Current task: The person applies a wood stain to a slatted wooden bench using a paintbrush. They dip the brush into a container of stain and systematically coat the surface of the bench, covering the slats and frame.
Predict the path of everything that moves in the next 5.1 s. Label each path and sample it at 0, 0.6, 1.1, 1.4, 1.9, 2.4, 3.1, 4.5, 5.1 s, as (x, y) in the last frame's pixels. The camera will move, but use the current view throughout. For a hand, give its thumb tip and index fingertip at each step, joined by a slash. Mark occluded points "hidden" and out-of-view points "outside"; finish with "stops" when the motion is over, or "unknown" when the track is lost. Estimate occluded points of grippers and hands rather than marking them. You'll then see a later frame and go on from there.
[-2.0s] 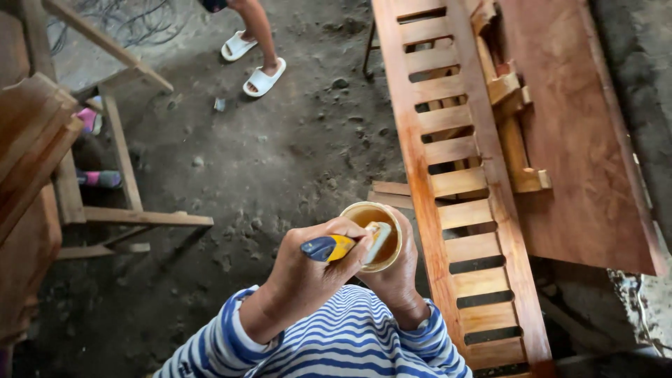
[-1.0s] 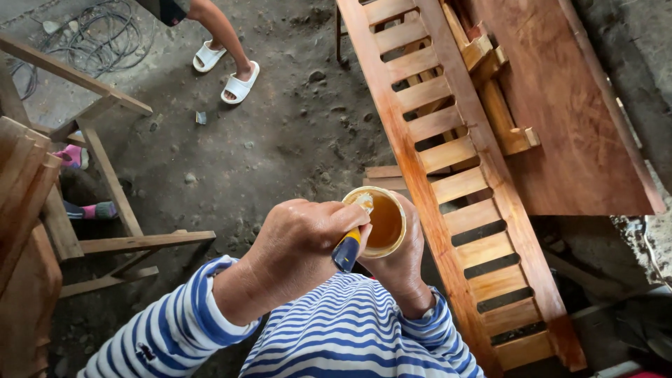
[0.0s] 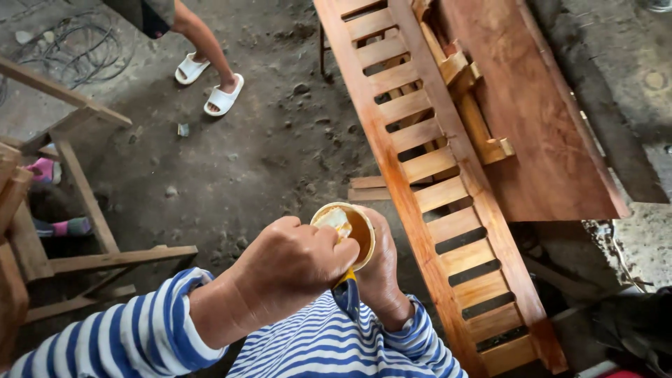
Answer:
yellow and blue paintbrush: (342, 262) (359, 267) (355, 269) (332, 248) (311, 264) (288, 268) (294, 248) (283, 243) (310, 248)
small plastic stain container: (343, 237) (361, 237) (362, 238) (365, 239) (343, 244) (325, 251) (330, 234) (338, 237) (333, 240)
left hand: (323, 247)/(331, 262) (351, 249)/(351, 267) (355, 248)/(348, 266) (344, 240)/(343, 244) (330, 258)/(329, 258) (307, 258)/(310, 254) (309, 238)/(311, 235) (299, 236)/(289, 238) (313, 245)/(302, 256)
right hand: (326, 248)/(351, 213) (351, 244)/(376, 215) (349, 253)/(373, 217) (339, 256)/(378, 215) (322, 264)/(357, 217) (309, 279)/(334, 224) (316, 257)/(337, 204) (315, 255)/(347, 210) (318, 250)/(340, 216)

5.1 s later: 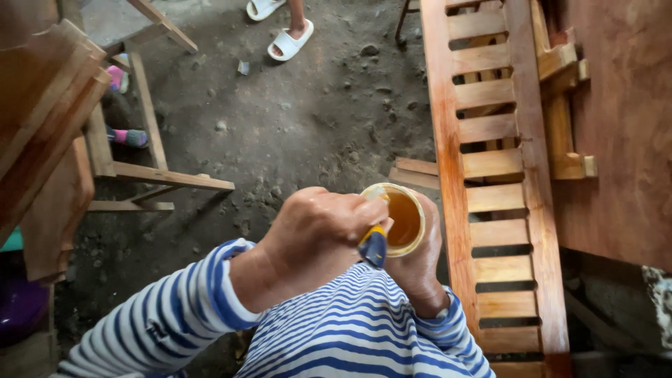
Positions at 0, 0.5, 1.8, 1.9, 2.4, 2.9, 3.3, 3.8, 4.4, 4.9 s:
yellow and blue paintbrush: (375, 224) (383, 217) (381, 226) (381, 225) (373, 228) (358, 226) (387, 224) (458, 202) (480, 140) (442, 132)
small plastic stain container: (392, 219) (387, 214) (394, 224) (393, 224) (397, 224) (399, 227) (425, 233) (477, 224) (474, 174) (462, 154)
left hand: (377, 221)/(366, 229) (370, 213)/(369, 218) (380, 225)/(371, 227) (379, 224)/(374, 226) (396, 230)/(391, 225) (373, 219)/(373, 218) (407, 226)/(405, 224) (479, 207)/(477, 207) (480, 141)/(498, 148) (455, 130)/(466, 140)
right hand: (373, 226)/(405, 198) (351, 238)/(378, 195) (362, 236)/(393, 199) (364, 234)/(395, 200) (367, 238)/(415, 201) (369, 246)/(415, 201) (393, 247)/(442, 210) (438, 231)/(507, 205) (427, 176)/(509, 151) (416, 153)/(499, 135)

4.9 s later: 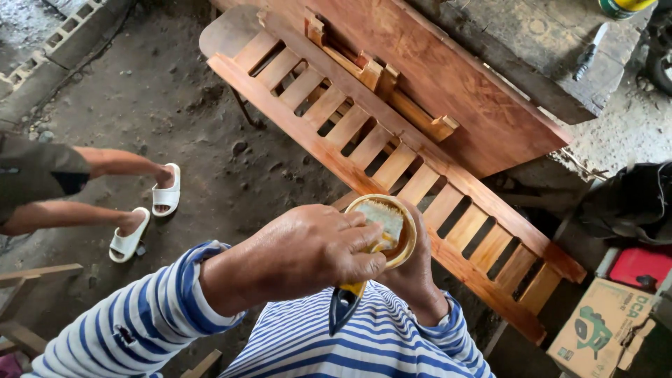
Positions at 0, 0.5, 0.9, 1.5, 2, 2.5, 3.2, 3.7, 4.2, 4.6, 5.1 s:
yellow and blue paintbrush: (363, 265) (356, 266) (357, 263) (335, 211) (349, 217) (370, 242) (371, 250) (363, 253) (401, 313) (443, 347) (475, 331)
small plastic stain container: (381, 231) (374, 231) (370, 239) (389, 231) (386, 238) (397, 242) (397, 254) (412, 264) (450, 292) (496, 336) outside
left hand: (370, 254)/(383, 258) (366, 256)/(380, 257) (359, 261)/(374, 260) (360, 214)/(352, 213) (364, 219)/(355, 221) (393, 264)/(390, 256) (394, 272)/(389, 267) (384, 267)/(382, 261) (413, 327)/(418, 314) (454, 364)/(456, 350) (471, 310)/(472, 314)
right hand: (351, 255)/(392, 200) (346, 256)/(385, 201) (352, 257)/(387, 208) (362, 246)/(403, 205) (357, 251)/(402, 212) (365, 254)/(413, 217) (360, 259)/(406, 223) (374, 267)/(425, 240) (410, 291)/(471, 277) (443, 320)/(507, 321) outside

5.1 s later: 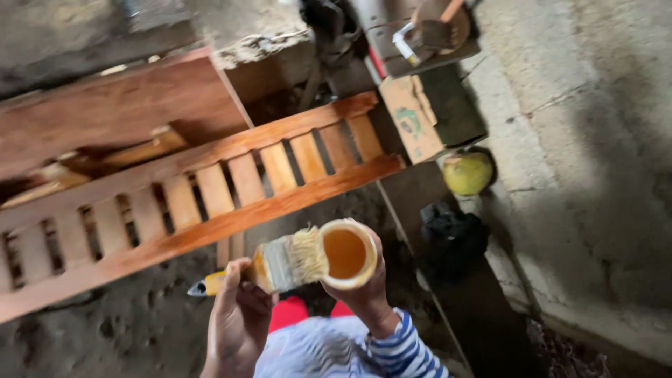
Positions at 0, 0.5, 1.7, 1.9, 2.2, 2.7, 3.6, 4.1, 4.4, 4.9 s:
yellow and blue paintbrush: (260, 271) (262, 253) (258, 265) (248, 270) (229, 273) (185, 249) (133, 266) (140, 252) (160, 241) (130, 251)
small plastic stain container: (345, 254) (418, 207) (439, 192) (442, 193) (432, 192) (431, 187) (431, 187) (431, 187) (431, 187) hidden
left hand: (233, 267)/(243, 265) (239, 254)/(251, 254) (238, 269)/(245, 266) (228, 275)/(235, 273) (208, 278)/(217, 274) (171, 254)/(174, 255) (120, 270)/(132, 270) (141, 246)/(141, 246) (160, 237)/(161, 237) (133, 244)/(134, 245)
right hand: (318, 272)/(358, 228) (394, 212)/(418, 204) (424, 189)/(446, 194) (427, 193)/(450, 197) (418, 196)/(437, 195) (378, 219)/(387, 217) (348, 213)/(355, 207) (294, 214)/(294, 205) (275, 228)/(275, 220) (260, 218)/(263, 209)

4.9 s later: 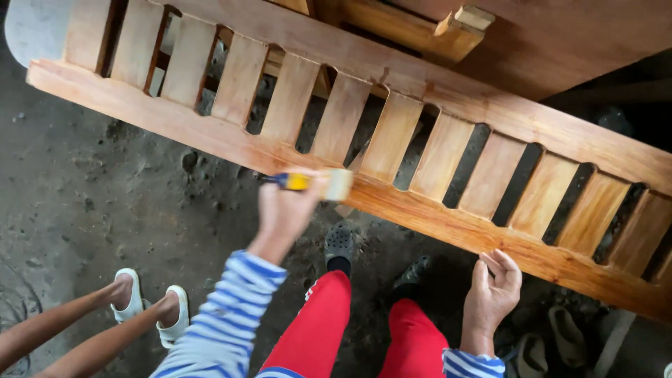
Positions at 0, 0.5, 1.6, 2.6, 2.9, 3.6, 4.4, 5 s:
yellow and blue paintbrush: (309, 183) (262, 164) (267, 180) (327, 193) (311, 177) (331, 187) (353, 224) (287, 204)
left hand: (318, 175)/(317, 177) (273, 159)/(273, 160) (280, 177)/(279, 176) (317, 190)/(328, 186) (317, 183)/(320, 175) (338, 191)/(336, 188) (360, 222)/(358, 225) (298, 195)/(302, 201)
right hand: (481, 259)/(497, 254) (492, 216)/(499, 215) (394, 166)/(387, 140) (413, 157)/(396, 141) stops

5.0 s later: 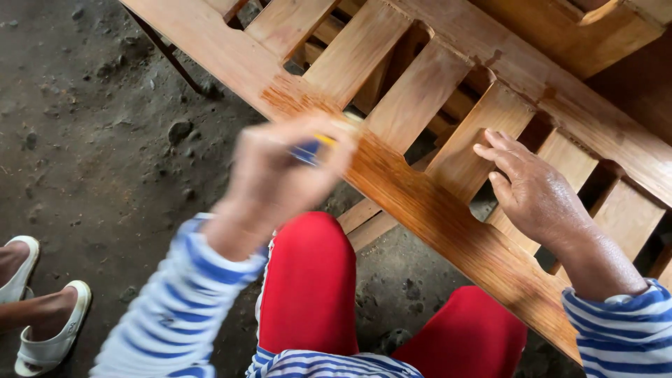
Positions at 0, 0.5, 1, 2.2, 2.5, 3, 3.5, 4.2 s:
yellow and blue paintbrush: (326, 142) (402, 174) (264, 34) (309, 94) (183, 27) (287, 139) (187, 56) (232, 26)
left hand: (350, 133)/(355, 144) (415, 174)/(411, 166) (265, 19)/(257, 19) (313, 107)/(313, 108) (197, 23)/(187, 25) (305, 136)/(287, 148) (218, 51)/(209, 57) (249, 34)/(243, 24)

